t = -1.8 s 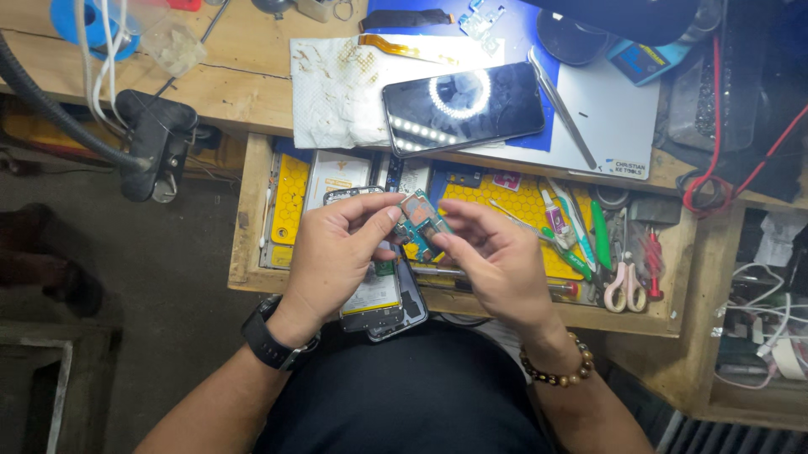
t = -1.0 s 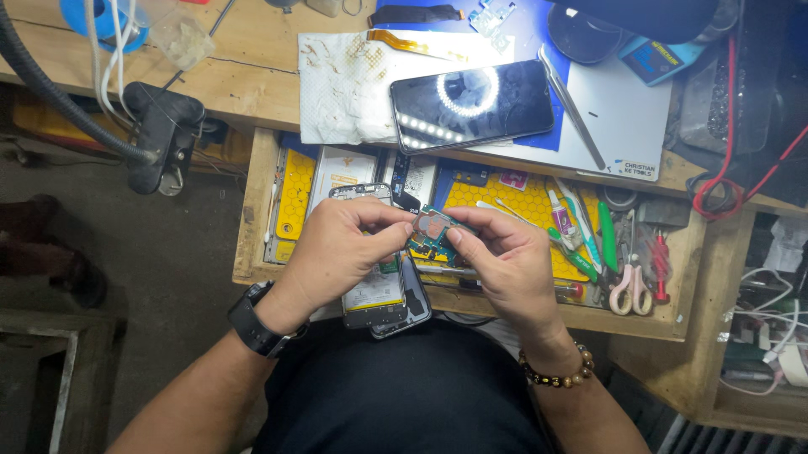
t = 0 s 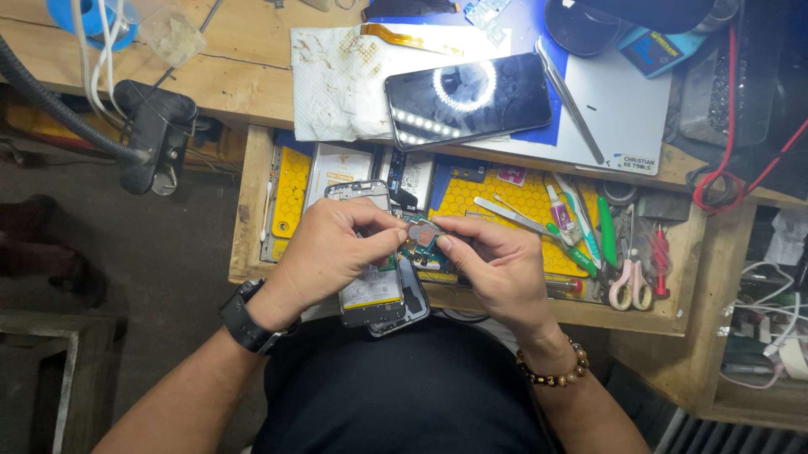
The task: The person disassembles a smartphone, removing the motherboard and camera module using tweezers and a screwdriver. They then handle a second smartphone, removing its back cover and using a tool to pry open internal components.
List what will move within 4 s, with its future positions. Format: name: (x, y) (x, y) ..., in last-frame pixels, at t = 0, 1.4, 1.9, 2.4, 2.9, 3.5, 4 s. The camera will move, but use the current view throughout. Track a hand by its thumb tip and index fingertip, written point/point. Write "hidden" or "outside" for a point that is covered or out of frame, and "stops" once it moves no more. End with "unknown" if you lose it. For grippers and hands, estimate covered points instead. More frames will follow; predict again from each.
green phone motherboard: (425, 241) (432, 238) (433, 241) (432, 242) (416, 219) (337, 206) (352, 208)
left hand: (403, 234)/(406, 233) (410, 232)/(415, 230) (409, 236)/(415, 234) (410, 235)/(412, 238) (424, 215)/(444, 199) (348, 193)/(358, 179) (368, 200)/(377, 184)
right hand: (443, 243)/(434, 221) (454, 238)/(446, 217) (455, 240)/(445, 223) (453, 247)/(443, 227) (431, 238)/(436, 217) (537, 259)/(534, 250) (451, 269)/(463, 268)

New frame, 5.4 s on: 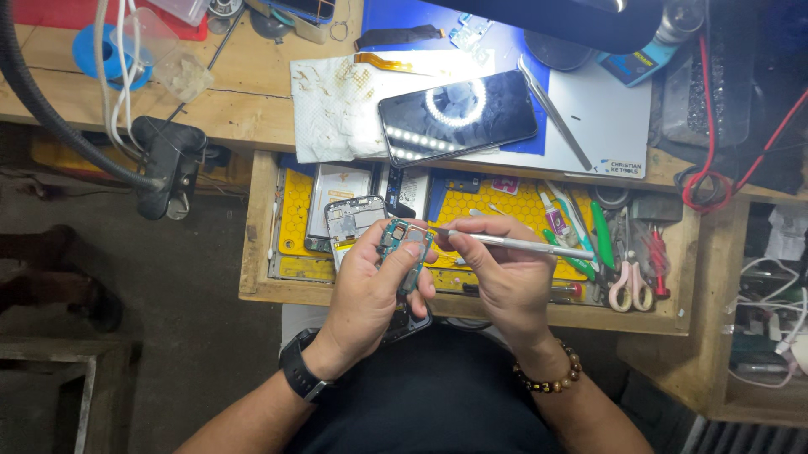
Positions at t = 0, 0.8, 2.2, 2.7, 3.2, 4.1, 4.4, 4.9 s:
green phone motherboard: (407, 250) (416, 256) (422, 261) (421, 260) (421, 260) (424, 262) stops
silver precision knife: (515, 243) (516, 265) (517, 277) (517, 272) (514, 279) (521, 273) (519, 281) (517, 282)
left hand: (414, 244)/(423, 229) (420, 248)/(435, 247) (431, 256)/(438, 254) (426, 256)/(437, 253) (433, 256)/(443, 258) (432, 261)/(441, 256) stops
right hand: (460, 242)/(459, 227) (469, 258)/(461, 241) (466, 259)/(464, 248) (474, 260)/(469, 244) (468, 261)/(465, 247) (482, 264)/(476, 247) (471, 271)/(468, 253) (465, 268)/(469, 256)

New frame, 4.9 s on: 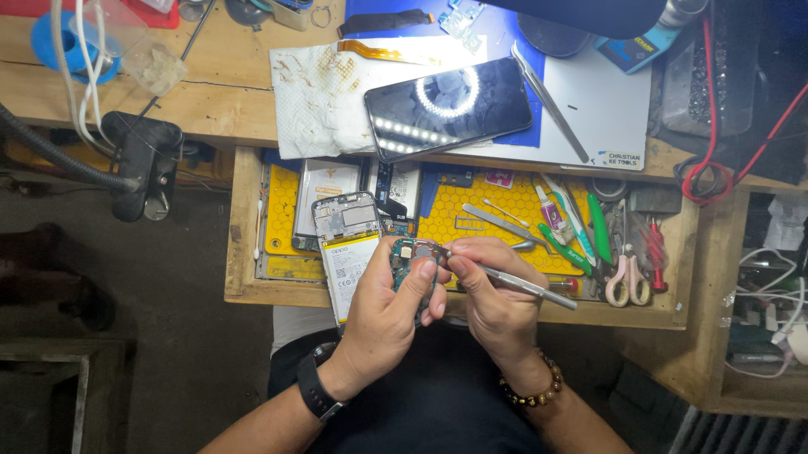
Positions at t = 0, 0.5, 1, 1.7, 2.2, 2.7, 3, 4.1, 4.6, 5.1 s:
green phone motherboard: (415, 265) (414, 263) (413, 261) (414, 262) (414, 260) (410, 261) (402, 258) (394, 256) (400, 254) (400, 254)
silver precision knife: (511, 279) (511, 276) (509, 272) (505, 277) (507, 270) (503, 268) (519, 255) hidden hidden (506, 253)
left hand: (427, 264)/(432, 258) (427, 260)/(433, 253) (425, 259)/(432, 257) (427, 263)/(432, 257) (428, 260)/(430, 257) (426, 261)/(429, 258) (414, 255)/(418, 253) (380, 239)/(419, 215) (391, 246)/(420, 217) (383, 228)/(426, 221)
right hand: (458, 265)/(461, 252) (465, 264)/(462, 250) (464, 266)/(464, 253) (451, 264)/(456, 252) (459, 264)/(458, 251) (454, 263)/(455, 250) (488, 249)/(477, 245) (415, 241)/(414, 224) (416, 240)/(422, 233) (415, 248)/(421, 238)

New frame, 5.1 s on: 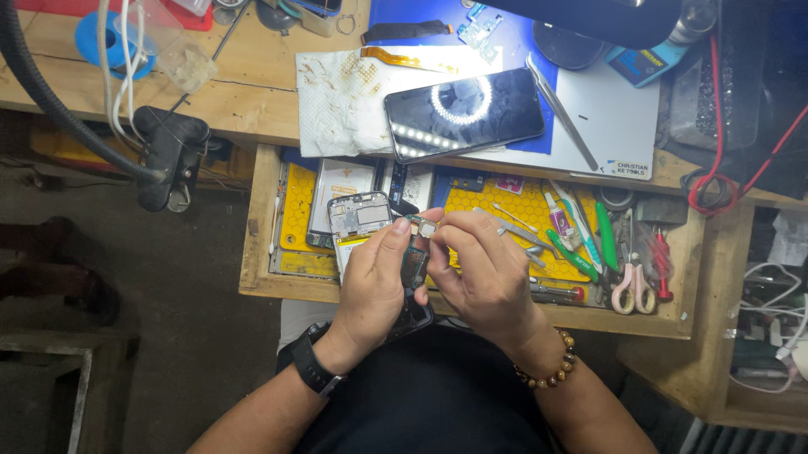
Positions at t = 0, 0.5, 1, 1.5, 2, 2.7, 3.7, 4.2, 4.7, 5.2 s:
green phone motherboard: (417, 248) (419, 247) (418, 246) (410, 239) (400, 226) (396, 211) (400, 190) (405, 185) (402, 185) (403, 193)
curved metal tweezers: (562, 113) (562, 113) (562, 113) (562, 113) (562, 113) (562, 113) (562, 113) (562, 113) (578, 106) (483, 213)
left hand: (400, 222)/(441, 218) (401, 218)/(444, 221) (397, 220)/(438, 224) (402, 217)/(432, 210) (417, 240)/(410, 217) (403, 224)/(391, 189) (408, 210)/(391, 159) (413, 204)/(402, 151) (414, 207)/(401, 150) (413, 213)/(404, 158)
right hand: (432, 242)/(439, 232) (430, 253)/(441, 245) (436, 268)/(442, 257) (441, 265)/(445, 259) (447, 235)/(445, 225) (415, 231)/(413, 212) (526, 200)/(530, 199) (579, 189)/(583, 182) (571, 114)/(580, 92) (478, 219)/(477, 194)

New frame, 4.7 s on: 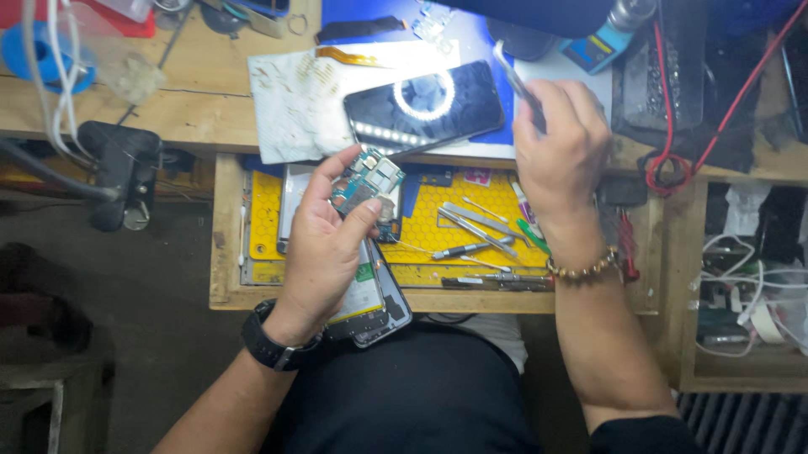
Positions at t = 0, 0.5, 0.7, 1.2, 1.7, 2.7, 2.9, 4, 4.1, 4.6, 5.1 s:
green phone motherboard: (367, 183) (369, 191) (368, 192) (366, 194) (368, 195) (370, 200) (369, 199) (378, 204) stops
curved metal tweezers: (528, 96) (447, 204) (435, 209) (432, 210) (437, 219) (438, 213) (438, 213) (451, 214) (452, 214) stops
left hand: (381, 203)/(364, 149) (380, 210)/(368, 156) (379, 212)/(366, 158) (377, 213)/(366, 160) (377, 214)/(367, 161) (375, 218)/(370, 163) (377, 217)/(372, 160) (384, 222)/(388, 171) (384, 225)/(389, 174) stops
right hand: (525, 106)/(530, 84) (445, 211)/(441, 187) (435, 216)/(432, 194) (430, 218)/(426, 197) (428, 223)/(422, 205) (434, 219)/(430, 199) (435, 218)/(432, 198) (445, 214)/(436, 199) (446, 214)/(436, 198) (446, 217)/(439, 204) (445, 223)/(440, 210)

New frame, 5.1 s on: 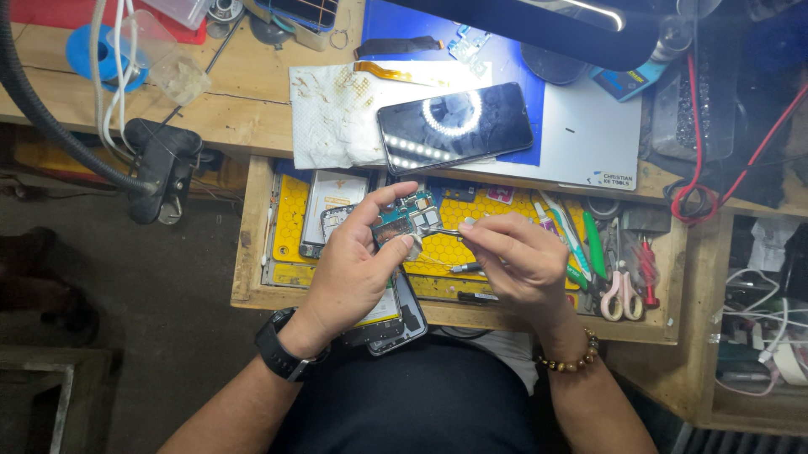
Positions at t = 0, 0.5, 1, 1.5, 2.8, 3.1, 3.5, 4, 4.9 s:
curved metal tweezers: (475, 237) (470, 244) (462, 239) (463, 239) (463, 235) (464, 235) (466, 237) (467, 235) (466, 254)
right hand: (469, 239)/(465, 226) (464, 246)/(458, 236) (461, 242)/(459, 226) (461, 245)/(461, 224) (455, 237)/(458, 222) (457, 239)/(461, 221) (458, 240)/(463, 224) (459, 239)/(464, 225) (455, 254)/(453, 241)

